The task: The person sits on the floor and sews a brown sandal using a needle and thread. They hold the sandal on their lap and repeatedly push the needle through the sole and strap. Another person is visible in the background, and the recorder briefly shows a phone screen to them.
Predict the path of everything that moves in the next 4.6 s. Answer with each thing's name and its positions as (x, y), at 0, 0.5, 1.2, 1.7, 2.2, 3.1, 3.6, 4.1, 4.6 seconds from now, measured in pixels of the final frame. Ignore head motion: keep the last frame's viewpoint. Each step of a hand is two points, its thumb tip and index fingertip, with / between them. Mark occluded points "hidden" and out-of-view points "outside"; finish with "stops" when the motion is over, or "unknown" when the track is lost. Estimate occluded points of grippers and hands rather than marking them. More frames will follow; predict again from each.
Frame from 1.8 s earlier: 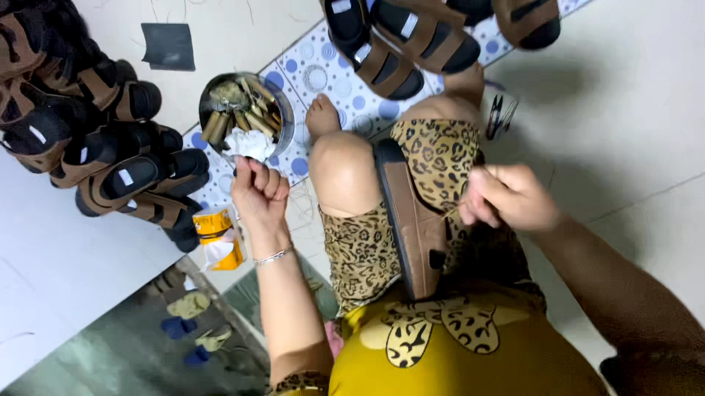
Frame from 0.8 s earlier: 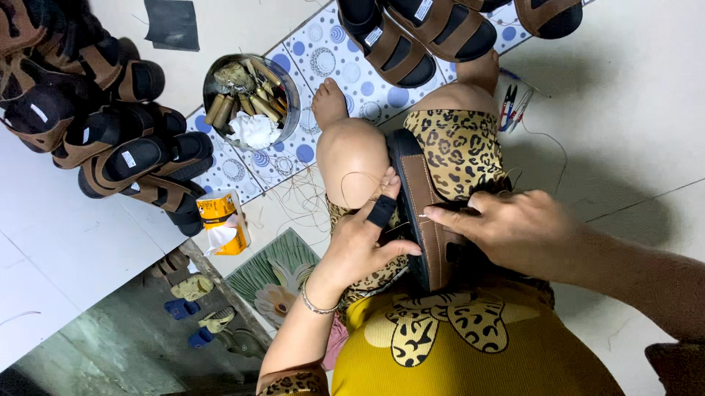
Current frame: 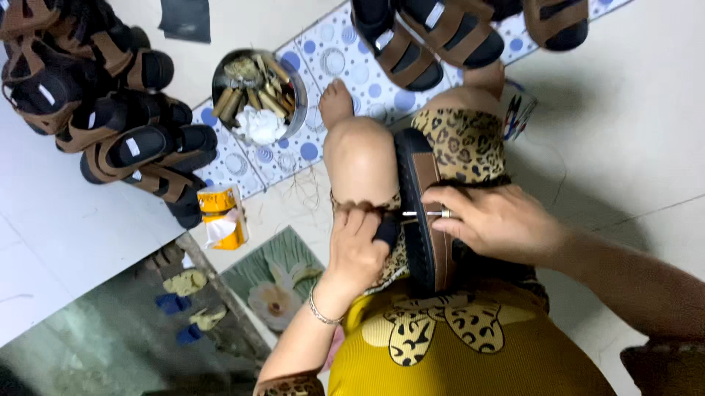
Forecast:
wooden-handled stitching awl needle: (443, 215) (449, 217) hidden hidden outside (488, 215) (467, 217) (458, 220) (420, 210)
thin tan sewing thread: (394, 201) (429, 222) (442, 214) (426, 219) (438, 214) (382, 190) (394, 223) (394, 229) (388, 219)
left hand: (387, 229)/(392, 225) (432, 232)/(427, 230) (416, 249)/(386, 209) (427, 266)/(404, 255) (420, 273)/(399, 274) (258, 136)/(271, 141) (401, 257)/(388, 183) (410, 259)/(396, 187) (414, 249)/(397, 179)
right hand: (438, 226)/(423, 195) (445, 212)/(429, 194) (485, 247)/(472, 241) (447, 233)/(448, 229) (647, 166)/(689, 130) (479, 177)/(483, 218) (480, 234)/(441, 227) (481, 237)/(434, 228) (426, 228)/(421, 210)

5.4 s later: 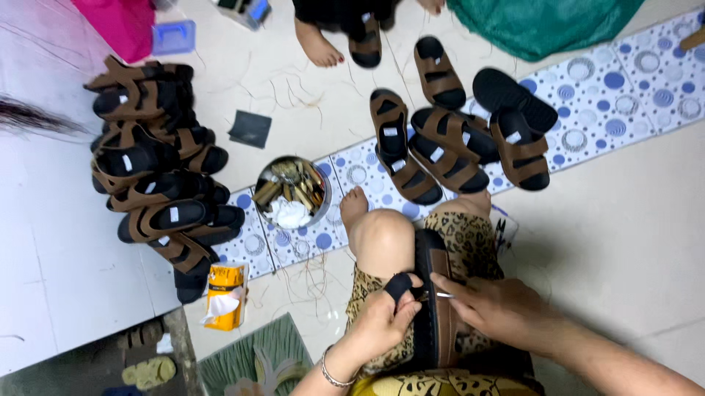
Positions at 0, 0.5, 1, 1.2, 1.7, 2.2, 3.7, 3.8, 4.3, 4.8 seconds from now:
brown sandal with black sole: (435, 298) (430, 285) (431, 277) (429, 277) (431, 296) (431, 296) (430, 294) (429, 293) (427, 300) (434, 303)
wooden-handled stitching awl needle: (449, 296) (489, 289) (480, 294) (479, 301) (445, 297) (556, 249) (463, 295) (462, 293) (428, 296) (446, 296)
thin tan sewing thread: (423, 295) (434, 284) (443, 276) (442, 278) (412, 290) hidden (410, 295) (409, 294) (406, 296) (423, 300)
left hand: (418, 312)/(422, 293) (432, 316)/(420, 304) (436, 300)/(432, 298) (435, 297)/(429, 300) (391, 300)/(396, 310) unknown
right hand: (458, 317)/(435, 283) (465, 292)/(452, 289) (454, 278)/(452, 287) (452, 275)/(448, 285) (426, 302)/(416, 298) (532, 248)/(530, 229) (478, 309)/(440, 297) (478, 311)/(439, 296) (430, 303)/(428, 288) (451, 306)/(437, 280)

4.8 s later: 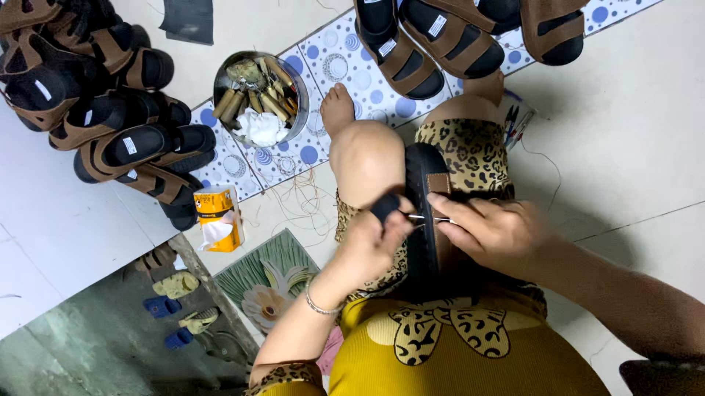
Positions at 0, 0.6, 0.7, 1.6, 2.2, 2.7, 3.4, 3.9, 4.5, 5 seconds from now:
wooden-handled stitching awl needle: (443, 220) (505, 203) (511, 204) (445, 232) (479, 219) (496, 198) (469, 197) (463, 197) (445, 204) (458, 211)
thin tan sewing thread: (416, 222) (452, 211) (454, 209) (402, 213) (433, 222) (379, 158) (401, 211) (400, 210) (409, 211) (417, 211)
left hand: (410, 227)/(412, 216) (427, 239)/(423, 258) (432, 234)/(431, 248) (379, 270)/(387, 266) (366, 207)/(372, 226) (308, 95)/(333, 96) (418, 247)/(397, 164) (422, 239)/(402, 165) (391, 247)/(395, 246) (399, 227)/(397, 209)
right hand: (449, 230)/(433, 203) (476, 207)/(486, 229) (481, 195)/(475, 220) (420, 236)/(410, 228) (471, 233)/(453, 200) (491, 160)/(494, 207) (470, 221)/(438, 206) (467, 217)/(438, 202) (446, 219)/(427, 185) (469, 226)/(435, 194)

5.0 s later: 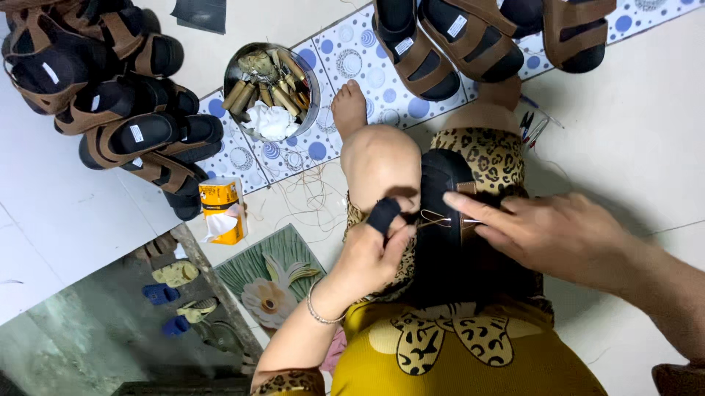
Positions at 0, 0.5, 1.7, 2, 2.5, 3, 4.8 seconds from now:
wooden-handled stitching awl needle: (474, 222) (515, 238) (488, 211) (487, 213) (474, 206) (468, 216) outside
thin tan sewing thread: (432, 220) (461, 225) (405, 216) (416, 226) (415, 219) hidden (443, 222)
left hand: (413, 235)/(413, 217) (404, 224)/(405, 212) (382, 225)/(366, 186) (431, 255)/(421, 178) (436, 246)/(425, 177) (414, 255)/(421, 246) (414, 250)/(393, 277)
right hand: (485, 237)/(451, 204) (535, 260)/(519, 251) (487, 237)/(455, 215) (485, 237)/(454, 217) (487, 240)/(451, 212) (460, 224)/(447, 188) outside/(697, 72)

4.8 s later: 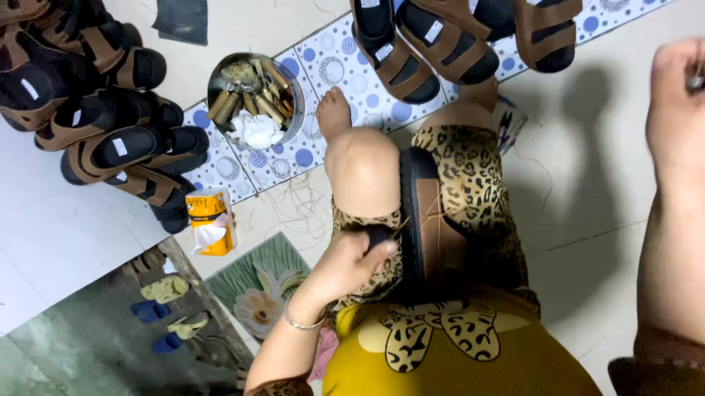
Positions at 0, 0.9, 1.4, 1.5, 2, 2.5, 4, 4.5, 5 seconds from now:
wooden-handled stitching awl needle: (694, 80) (470, 216) (526, 188) (560, 161) (463, 203) (425, 208) (460, 193) (641, 120) (578, 146)
thin tan sewing thread: (425, 219) (433, 219) (364, 168) (361, 181) (398, 216) (396, 215) (433, 206) (431, 207) (404, 190)
left hand: (397, 247)/(378, 275) (401, 157)/(413, 137) (297, 107)/(309, 127) (282, 125)/(274, 143) (416, 246)/(402, 166) (418, 241)/(403, 164) (403, 235)/(399, 208) (392, 246)/(413, 245) (332, 64)/(362, 66)
right hand: (661, 58)/(652, 66) (463, 241)/(451, 219) (501, 163)/(497, 173) (532, 151)/(536, 125) (477, 216)/(434, 216) (436, 219)/(428, 206) (473, 211)/(453, 194) (610, 119)/(614, 99) (472, 189)/(463, 226)

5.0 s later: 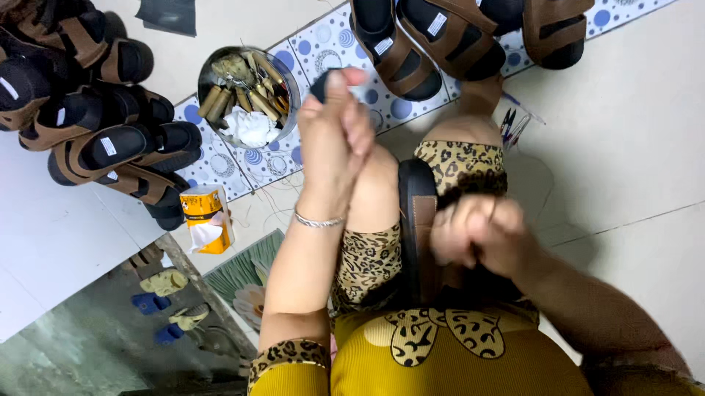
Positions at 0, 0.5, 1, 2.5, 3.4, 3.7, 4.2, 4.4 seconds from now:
wooden-handled stitching awl needle: (585, 167) (523, 192) (464, 216) (491, 239) (606, 185) (646, 167) hidden hidden
thin tan sewing thread: (405, 210) (375, 193) (398, 230) (435, 226) (429, 229) (435, 237) (396, 220) (376, 211)
left hand: (331, 84)/(362, 86) (356, 202)/(333, 160) (414, 262)/(404, 184) (459, 289)/(405, 263) (446, 268)/(409, 247) (397, 267)/(412, 272) (351, 150)/(382, 145) (305, 142)/(329, 155)
right hand: (477, 220)/(467, 254) (501, 225)/(477, 213) (471, 239)/(435, 223) (457, 240)/(456, 255) (450, 227)/(456, 225) (607, 161)/(607, 148) (454, 279)/(443, 290) (480, 211)/(482, 241)

